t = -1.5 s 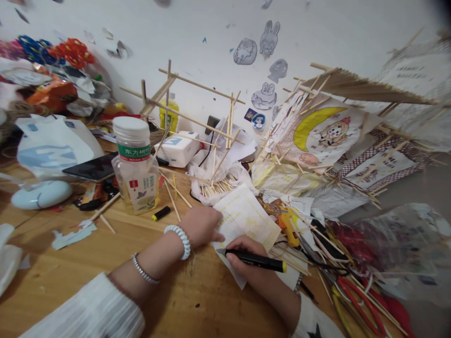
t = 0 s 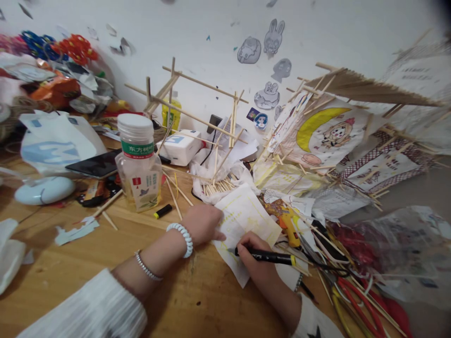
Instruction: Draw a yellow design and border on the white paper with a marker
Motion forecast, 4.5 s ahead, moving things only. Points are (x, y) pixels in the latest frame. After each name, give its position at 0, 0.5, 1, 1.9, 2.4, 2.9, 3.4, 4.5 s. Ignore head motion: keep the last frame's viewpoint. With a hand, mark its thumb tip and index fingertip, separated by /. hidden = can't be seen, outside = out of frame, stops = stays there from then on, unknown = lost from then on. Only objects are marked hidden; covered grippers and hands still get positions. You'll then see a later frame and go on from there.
black marker with yellow end: (264, 256) (258, 259) (260, 257) (260, 254) (263, 254) (267, 253) (261, 254) (285, 241)
left hand: (224, 238)/(215, 227) (221, 243)/(214, 229) (216, 245)/(213, 229) (216, 246)/(214, 229) (217, 246)/(213, 230) (216, 245)/(213, 229) (215, 244)/(213, 229) (221, 215)/(213, 220)
right hand: (241, 246)/(241, 254) (233, 252)/(232, 255) (236, 251)/(235, 256) (235, 250)/(236, 257) (241, 247)/(241, 256) (245, 247)/(245, 255) (240, 249)/(241, 257) (280, 218)/(279, 207)

